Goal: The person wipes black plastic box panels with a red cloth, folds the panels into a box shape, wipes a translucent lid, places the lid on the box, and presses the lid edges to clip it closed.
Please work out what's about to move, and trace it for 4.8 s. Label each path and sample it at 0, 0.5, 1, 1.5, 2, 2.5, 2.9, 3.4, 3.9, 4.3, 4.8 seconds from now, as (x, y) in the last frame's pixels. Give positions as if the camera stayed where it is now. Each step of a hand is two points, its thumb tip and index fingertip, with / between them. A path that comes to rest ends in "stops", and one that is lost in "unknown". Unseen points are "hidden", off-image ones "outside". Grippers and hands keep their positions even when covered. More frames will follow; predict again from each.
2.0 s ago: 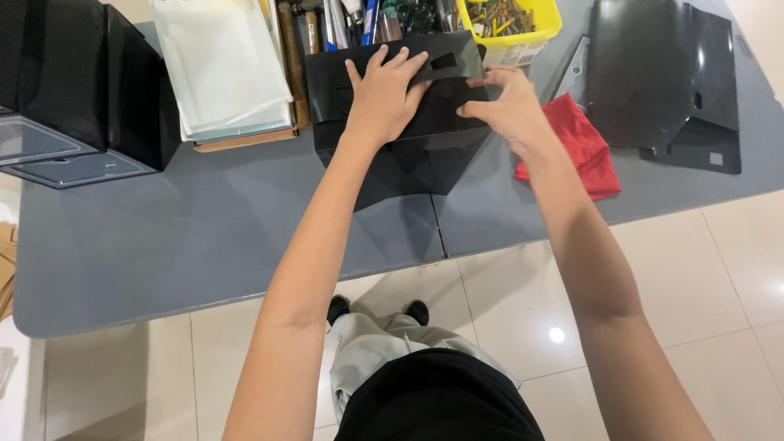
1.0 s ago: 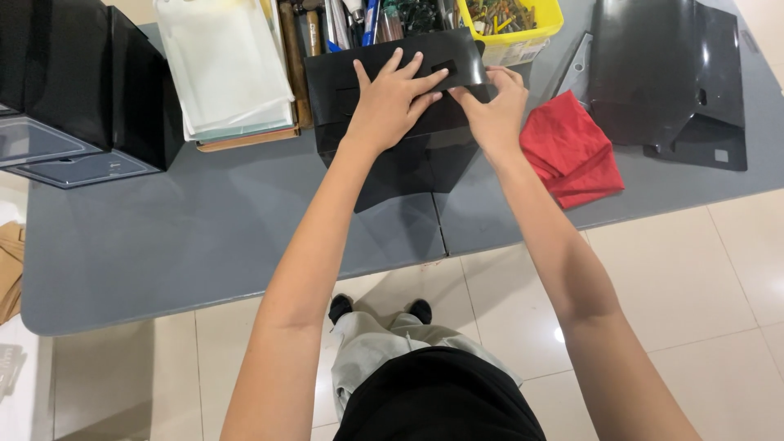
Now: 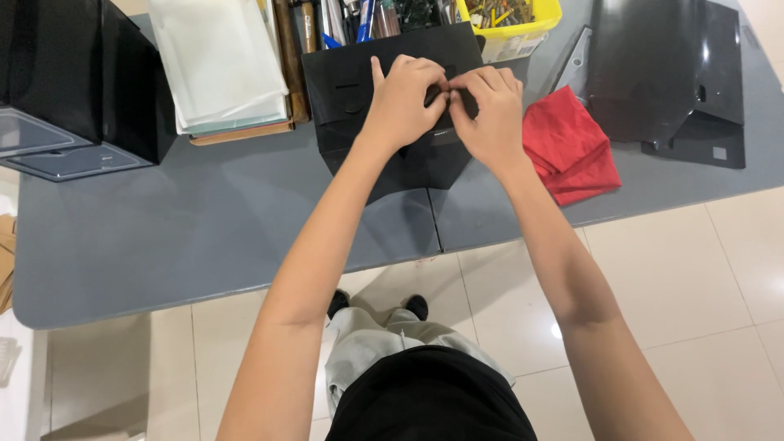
black plastic box: (394, 116) (388, 117) (405, 129) (385, 98) (320, 140) (324, 161) (352, 148) (325, 122) (244, 134) stops
red cloth: (571, 147) (571, 147) (571, 147) (571, 147) (571, 147) (571, 147) (571, 147) (571, 147) (513, 151) (554, 136) (580, 127)
translucent black-framed lid: (576, 66) (576, 66) (576, 66) (576, 66) (576, 66) (576, 66) (576, 66) (576, 66) (576, 66) (576, 66) (543, 75)
left hand: (440, 97)/(437, 92) (340, 87)/(282, 56) (338, 89)/(324, 80) (315, 162)/(263, 49) (301, 195)/(279, 145) (321, 230)/(295, 185) (337, 205)/(318, 176) (387, 198)/(360, 204) (448, 170)/(449, 164) (454, 154)/(451, 147) (506, 144)/(490, 132)
right hand: (454, 95)/(456, 84) (440, 99)/(465, 79) (510, 78)/(485, 83) (591, 115)/(503, 85) (424, 210)/(427, 180) (407, 227)/(438, 190) (403, 212)/(426, 186) (455, 184)/(467, 162) (472, 192)/(479, 163) (518, 172)/(522, 160) (535, 158)/(540, 130)

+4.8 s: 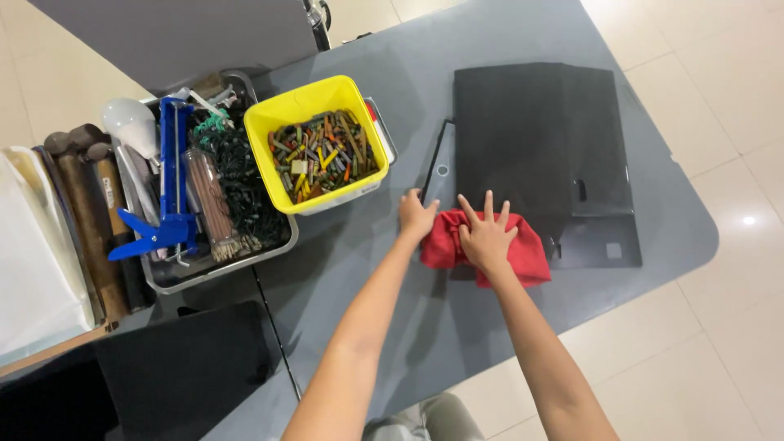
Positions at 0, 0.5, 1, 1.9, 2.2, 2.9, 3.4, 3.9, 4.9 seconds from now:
red cloth: (486, 245) (476, 248) (380, 341) (304, 413) outside outside (263, 406) (362, 275) (378, 282)
translucent black-framed lid: (440, 169) (391, 221) (350, 350) outside outside outside outside outside outside
left hand: (434, 200)/(415, 188) (377, 229)/(359, 221) (353, 273)/(342, 236) (305, 271)/(267, 239) (271, 233)/(312, 219) (325, 282)/(326, 246) (327, 275)/(318, 240) (355, 289)/(349, 238) (353, 305)/(341, 247)
right hand: (462, 226)/(461, 195) (480, 216)/(475, 199) (403, 264)/(404, 238) (372, 227)/(420, 219) (367, 300)/(377, 283) (348, 265)/(337, 223) (338, 263)/(341, 218) (405, 166)/(443, 132) (418, 178)/(441, 159)

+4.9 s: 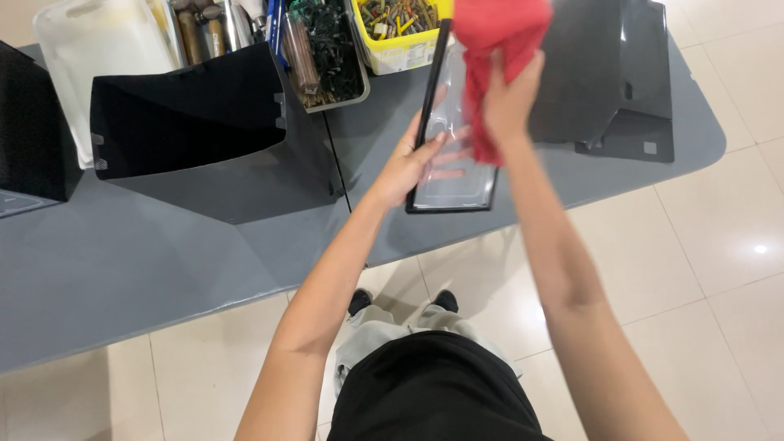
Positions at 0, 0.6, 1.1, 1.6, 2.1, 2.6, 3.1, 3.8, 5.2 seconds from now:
red cloth: (497, 55) (439, 113) (447, 127) (422, 126) (468, 125) (523, 113) (418, 195) (518, 153) (590, 235)
translucent black-framed lid: (458, 120) (430, 122) (459, 137) (443, 123) (437, 125) (450, 122) (427, 136) (493, 163) (524, 258)
left hand: (443, 132)/(436, 89) (397, 78)/(447, 98) (401, 119)/(443, 126) (367, 118)/(409, 106) (430, 149)/(400, 105) (403, 142)/(375, 106) (406, 107)/(410, 113) (474, 162)/(479, 119) (504, 279)/(536, 239)
right hand: (498, 51)/(518, 40) (459, 144)/(458, 98) (440, 128)/(451, 85) (417, 136)/(427, 93) (463, 142)/(461, 118) (522, 131)/(518, 126) (440, 201)/(439, 178) (523, 187)/(538, 165) (591, 210)/(578, 204)

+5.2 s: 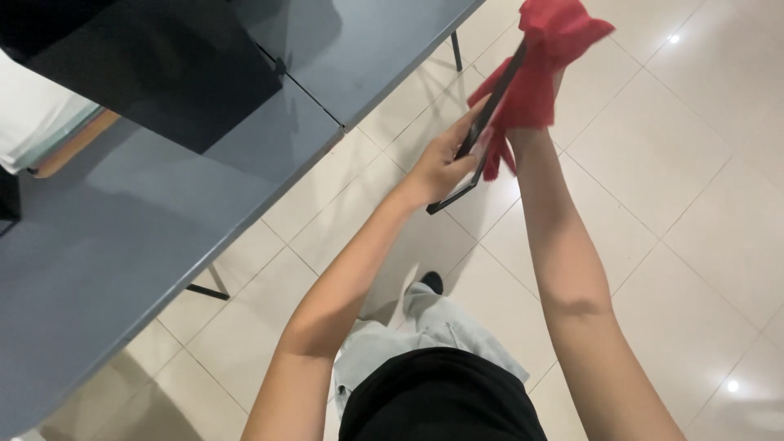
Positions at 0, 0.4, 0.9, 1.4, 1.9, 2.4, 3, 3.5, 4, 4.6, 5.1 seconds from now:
black plastic box: (159, 61) (159, 61) (159, 61) (159, 61) (159, 61) (159, 61) (213, 107) (244, 94) (261, 89) (240, 93) (261, 90)
red cloth: (539, 67) (348, 109) (362, 106) (385, 99) (332, 31) stops
translucent black-framed lid: (484, 123) (370, 57) (293, 124) (312, 92) outside outside (216, 3) (195, 6) (210, 2) (193, 11) (223, 18)
left hand: (474, 154)/(488, 97) (354, 107)/(359, 83) (249, 132)/(254, 82) (282, 107)/(276, 73) (361, 62)/(343, 2) outside (108, 65)/outside (83, 52)/(56, 25) (97, 41)/(109, 20) (36, 19)/outside (71, 27)/(82, 11)
right hand: (534, 49)/(520, 51) (359, 144)/(370, 105) (393, 111)/(388, 98) (410, 63)/(397, 57) outside outside outside outside outside outside outside

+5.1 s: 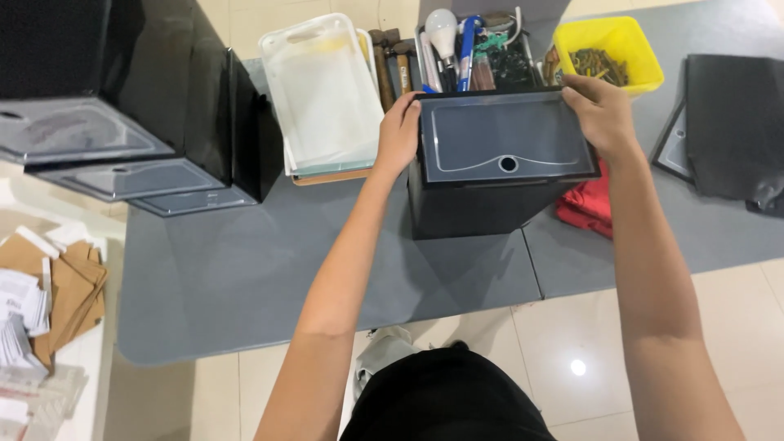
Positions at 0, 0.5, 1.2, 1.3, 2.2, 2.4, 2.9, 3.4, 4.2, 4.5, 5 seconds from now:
black plastic box: (488, 186) (491, 187) (484, 194) (483, 195) (463, 191) (464, 194) (462, 192) (452, 193) (454, 190) (468, 190) (458, 180)
translucent black-framed lid: (507, 137) (508, 137) (498, 143) (496, 144) (475, 142) (474, 145) (471, 145) (469, 143) (468, 129) (482, 134) (473, 128)
left hand: (415, 100)/(422, 93) (422, 98)/(426, 90) (431, 99)/(433, 91) (437, 101)/(432, 78) (551, 114)/(541, 96) (547, 113)/(535, 97) (547, 107)/(538, 103) (539, 106)/(527, 105) (536, 131)/(530, 89) (549, 186)/(558, 119) (543, 170)/(554, 125)
right hand: (563, 92)/(562, 79) (578, 92)/(567, 88) (591, 102)/(571, 101) (592, 106)/(571, 100) (573, 118)/(556, 106) (570, 121)/(553, 108) (572, 116)/(547, 105) (566, 120)/(555, 105) (522, 192)/(535, 142) (538, 184)/(553, 137) (542, 173)/(548, 157)

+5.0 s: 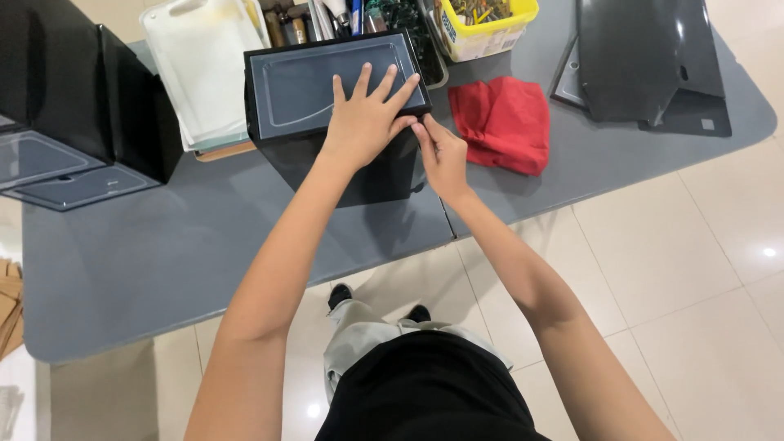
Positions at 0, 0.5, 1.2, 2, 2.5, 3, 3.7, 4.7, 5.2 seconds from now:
left hand: (414, 122)/(415, 75) (408, 122)/(412, 77) (408, 120)/(411, 78) (411, 116)/(414, 71) (415, 136)/(419, 91) (398, 132)/(403, 86) (403, 125)/(408, 81) (407, 123)/(412, 81) (397, 123)/(403, 81)
right hand: (417, 127)/(423, 111) (407, 127)/(424, 90) (412, 125)/(422, 96) (413, 129)/(421, 102) (415, 130)/(420, 119) (414, 128)/(422, 109) stops

